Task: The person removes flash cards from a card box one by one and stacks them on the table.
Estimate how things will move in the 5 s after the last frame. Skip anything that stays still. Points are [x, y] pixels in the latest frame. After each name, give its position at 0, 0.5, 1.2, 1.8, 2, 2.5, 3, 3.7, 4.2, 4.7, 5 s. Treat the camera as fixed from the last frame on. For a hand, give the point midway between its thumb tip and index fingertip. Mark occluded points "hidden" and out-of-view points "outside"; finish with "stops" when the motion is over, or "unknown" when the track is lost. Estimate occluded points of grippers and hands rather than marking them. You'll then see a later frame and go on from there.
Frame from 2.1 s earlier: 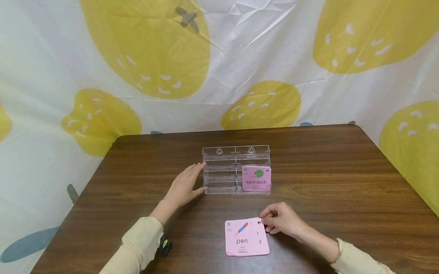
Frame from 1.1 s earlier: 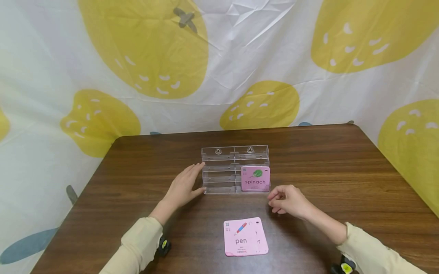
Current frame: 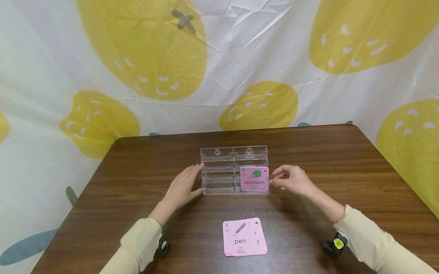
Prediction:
pink spinach flash card: [254, 180] [254, 180] [254, 179] [255, 179] [256, 176] [257, 174] [255, 172] [255, 174] [254, 180] [254, 192] [253, 199]
right hand: [271, 176] [269, 169] [264, 168] [266, 167] [267, 166] [269, 164] [268, 163] [268, 164] [268, 170] [266, 179] [265, 184]

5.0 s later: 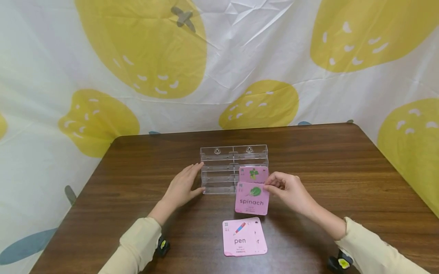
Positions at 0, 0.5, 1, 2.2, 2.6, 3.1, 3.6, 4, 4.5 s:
pink spinach flash card: [252, 199] [250, 210] [248, 219] [244, 235] stops
right hand: [265, 184] [261, 193] [259, 201] [253, 213] [253, 214] [257, 212] [265, 199] [267, 181] [271, 171]

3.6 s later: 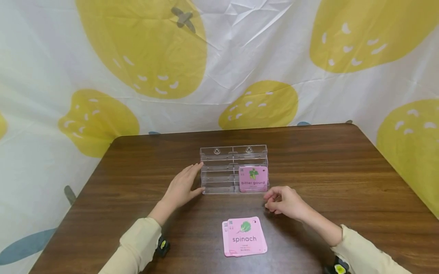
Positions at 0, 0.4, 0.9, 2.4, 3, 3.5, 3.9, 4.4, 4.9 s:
pink bitter gourd flash card: [253, 179] [253, 179] [253, 179] [255, 173] [255, 171] [251, 182] [249, 192] [243, 211] [241, 225]
right hand: [265, 199] [267, 181] [270, 171] [265, 163] [266, 163] [263, 172] [261, 179] [255, 193] [252, 206]

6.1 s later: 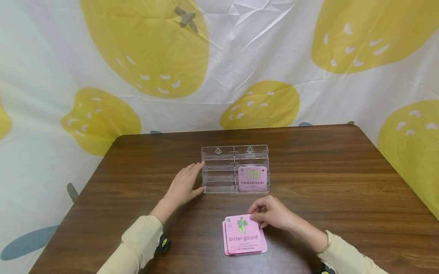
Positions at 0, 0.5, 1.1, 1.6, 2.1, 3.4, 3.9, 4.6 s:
right hand: [250, 212] [251, 213] [253, 212] [255, 210] [257, 202] [265, 168] stops

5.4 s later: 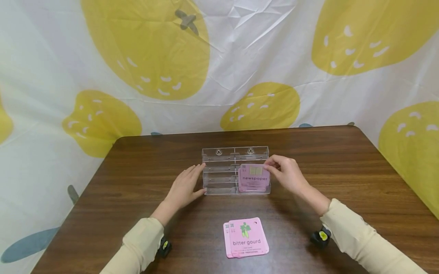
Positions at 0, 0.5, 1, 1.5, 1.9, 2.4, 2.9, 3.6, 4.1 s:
pink newspaper flash card: [255, 175] [254, 170] [253, 170] [251, 180] [250, 190] [251, 207] [251, 222] [247, 231] [246, 232]
right hand: [264, 164] [265, 161] [265, 161] [262, 168] [259, 174] [259, 189] [257, 201] [253, 210] [252, 211]

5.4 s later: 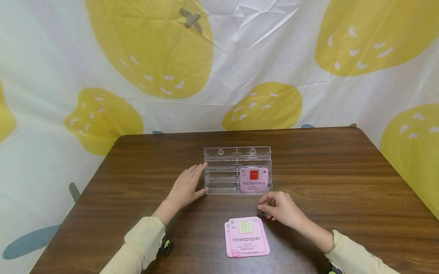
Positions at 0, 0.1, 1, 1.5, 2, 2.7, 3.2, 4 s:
right hand: [259, 202] [260, 201] [265, 182] [266, 174] [263, 168] [262, 169] [264, 166] [264, 171]

